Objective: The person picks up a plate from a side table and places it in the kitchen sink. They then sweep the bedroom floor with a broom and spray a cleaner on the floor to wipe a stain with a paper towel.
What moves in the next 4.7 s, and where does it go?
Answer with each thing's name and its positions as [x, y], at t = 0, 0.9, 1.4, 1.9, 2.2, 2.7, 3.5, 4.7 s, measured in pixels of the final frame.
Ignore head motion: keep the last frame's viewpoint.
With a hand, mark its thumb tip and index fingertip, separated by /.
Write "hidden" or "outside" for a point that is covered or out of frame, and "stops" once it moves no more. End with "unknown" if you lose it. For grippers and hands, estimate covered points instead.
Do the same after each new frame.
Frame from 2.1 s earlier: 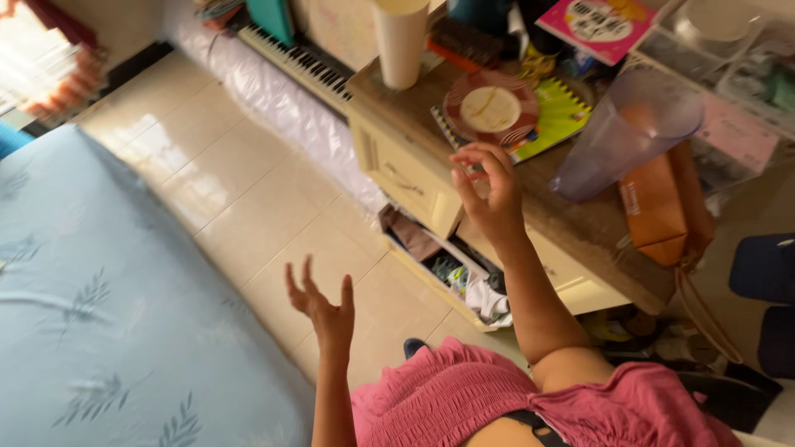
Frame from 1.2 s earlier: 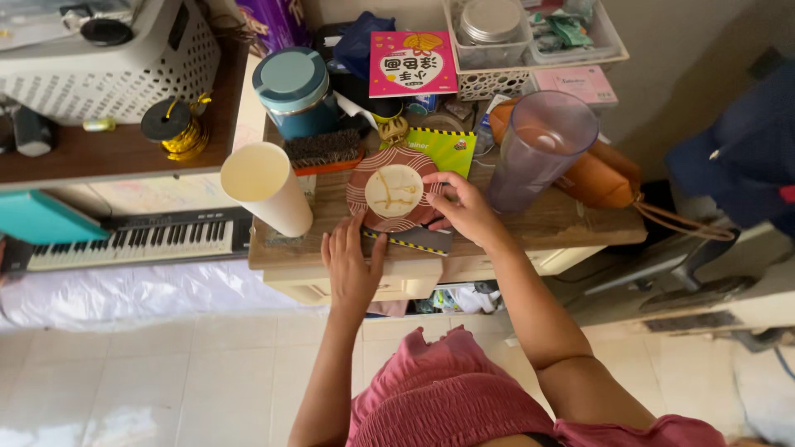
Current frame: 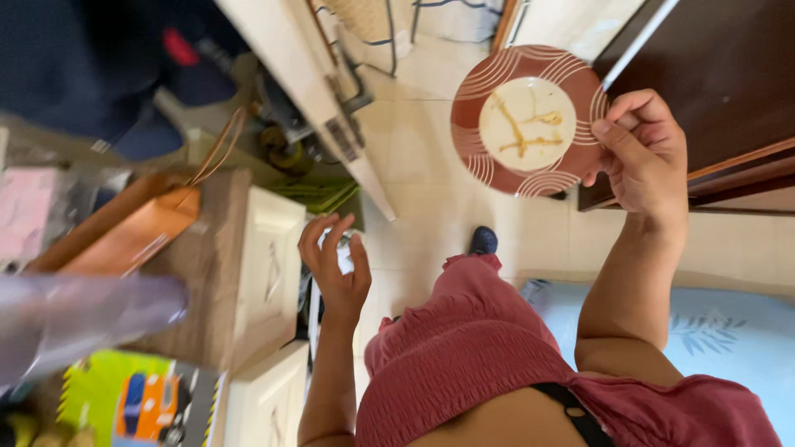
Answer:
small plate with red-brown patterned rim: [528, 122] outside outside outside outside outside outside outside
gray and beige patterned curtain panel: [360, 25] [360, 25] outside outside outside hidden hidden hidden
gray and beige patterned curtain panel: [457, 19] [457, 19] [457, 19] outside outside hidden hidden hidden
left hand: [356, 236]/[346, 218] [338, 21]/[303, 5] outside outside outside outside outside outside
right hand: [603, 120]/[611, 119] outside outside outside outside outside outside outside

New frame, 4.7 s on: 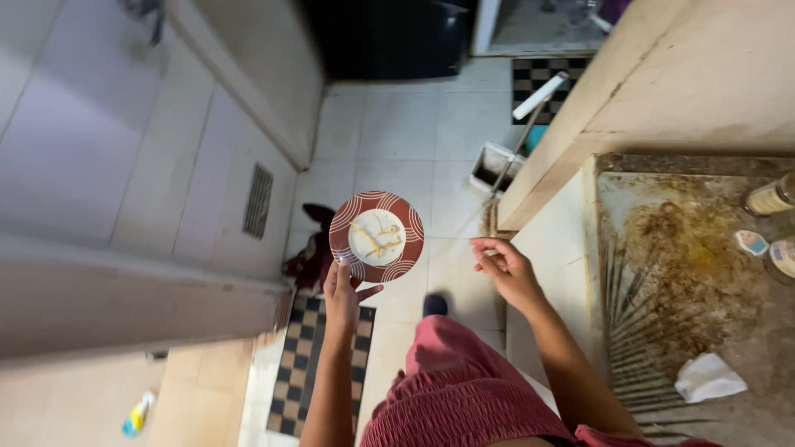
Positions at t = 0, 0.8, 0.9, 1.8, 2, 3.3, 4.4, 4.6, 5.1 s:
small plate with red-brown patterned rim: [376, 236] [432, 16] outside outside outside outside hidden hidden hidden
left hand: [343, 263]/[355, 251] [399, 12]/[410, 19] outside outside outside outside [510, 68]/[554, 76] [515, 102]/[571, 104] [612, 298]/[717, 297]
right hand: [480, 255]/[474, 246] [459, 1]/[457, 7] outside outside outside outside outside [351, 48]/[303, 17] [301, 246]/[239, 247]

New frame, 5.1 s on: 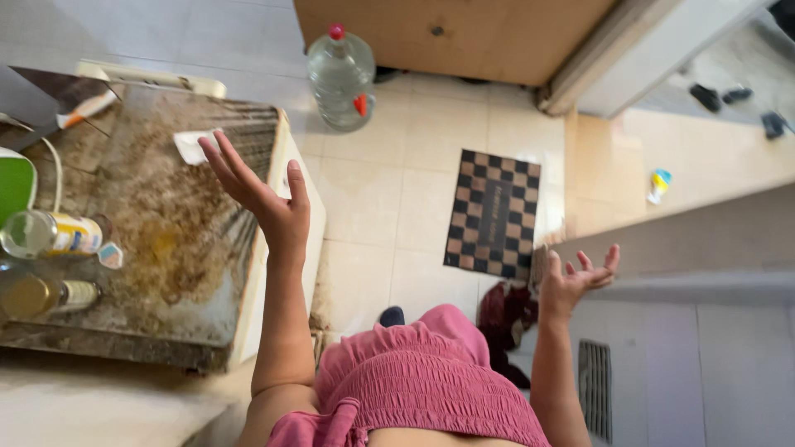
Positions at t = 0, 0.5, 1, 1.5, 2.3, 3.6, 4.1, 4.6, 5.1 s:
left hand: [293, 161]/[219, 143] outside outside outside outside outside outside outside outside
right hand: [553, 254]/[618, 245] [482, 23]/outside outside outside outside outside outside outside outside

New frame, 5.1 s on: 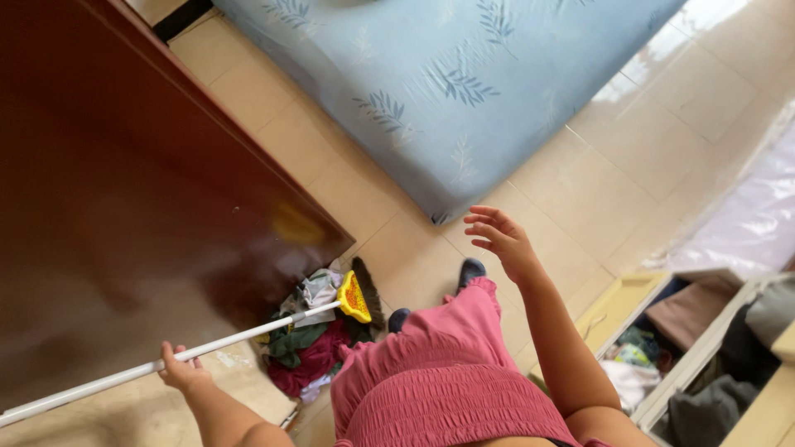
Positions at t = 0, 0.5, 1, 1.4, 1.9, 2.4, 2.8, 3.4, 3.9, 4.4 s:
broom with yellow head and white handle: [168, 363] [440, 192] [474, 70] outside outside outside outside outside outside outside
left hand: [160, 333]/[155, 342] [427, 197]/[426, 205] [444, 97]/[435, 119] [346, 33]/[337, 51] outside outside outside outside outside outside
right hand: [477, 224]/[473, 209] [484, 112]/[459, 59] outside/[587, 21] outside outside outside outside outside outside outside

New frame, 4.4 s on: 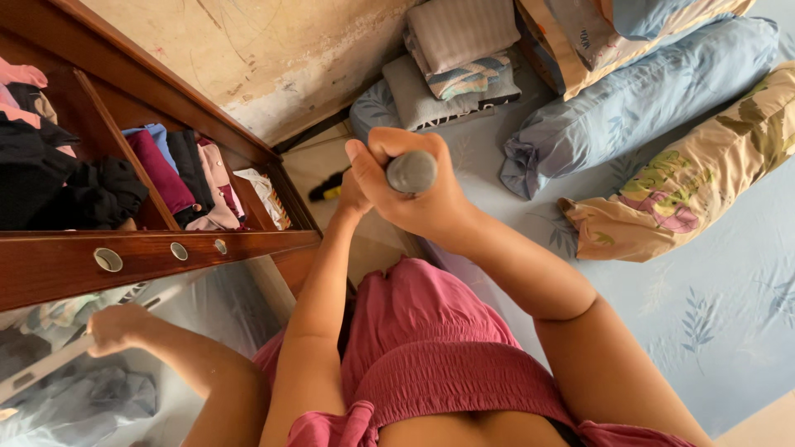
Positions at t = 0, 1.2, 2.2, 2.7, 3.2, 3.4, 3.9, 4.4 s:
broom with yellow head and white handle: [379, 178] [328, 226] [493, 366] outside [463, 409] outside outside outside
left hand: [392, 167]/[386, 165] [341, 170]/[332, 163] [442, 299]/[447, 307] [494, 388]/[491, 383] [457, 358]/[450, 354] [494, 392]/[492, 396] [532, 412]/[521, 399] outside
right hand: [349, 147]/[395, 178] [297, 218]/[331, 231] [537, 438]/[562, 446] outside outside outside outside outside

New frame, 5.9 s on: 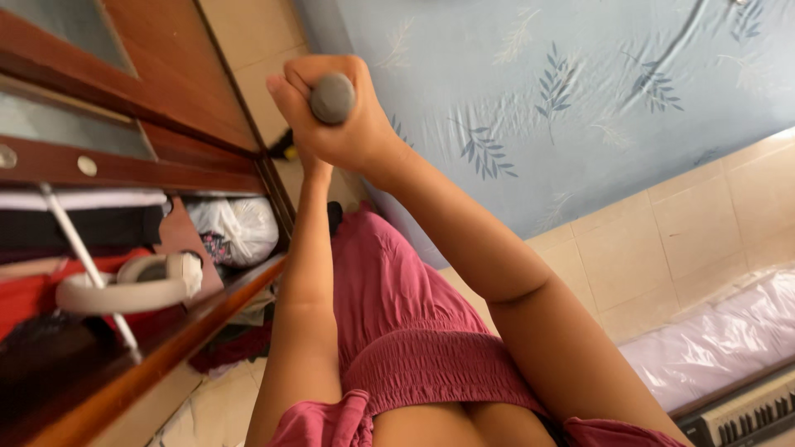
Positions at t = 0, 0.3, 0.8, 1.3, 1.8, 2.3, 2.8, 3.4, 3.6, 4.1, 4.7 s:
broom with yellow head and white handle: [325, 109] [337, 168] [312, 264] [370, 396] [379, 371] outside outside outside outside outside outside
left hand: [329, 111]/[312, 94] [359, 199]/[353, 203] [319, 204]/[319, 207] [372, 307]/[360, 319] [387, 309]/[383, 309] [409, 395]/[408, 398] [403, 408]/[398, 409] outside [456, 445]/[458, 429] outside [593, 409]/[577, 407]
right hand: [278, 83]/[327, 109] [282, 219]/[349, 238] [253, 316]/[296, 331] outside outside outside outside outside outside outside outside

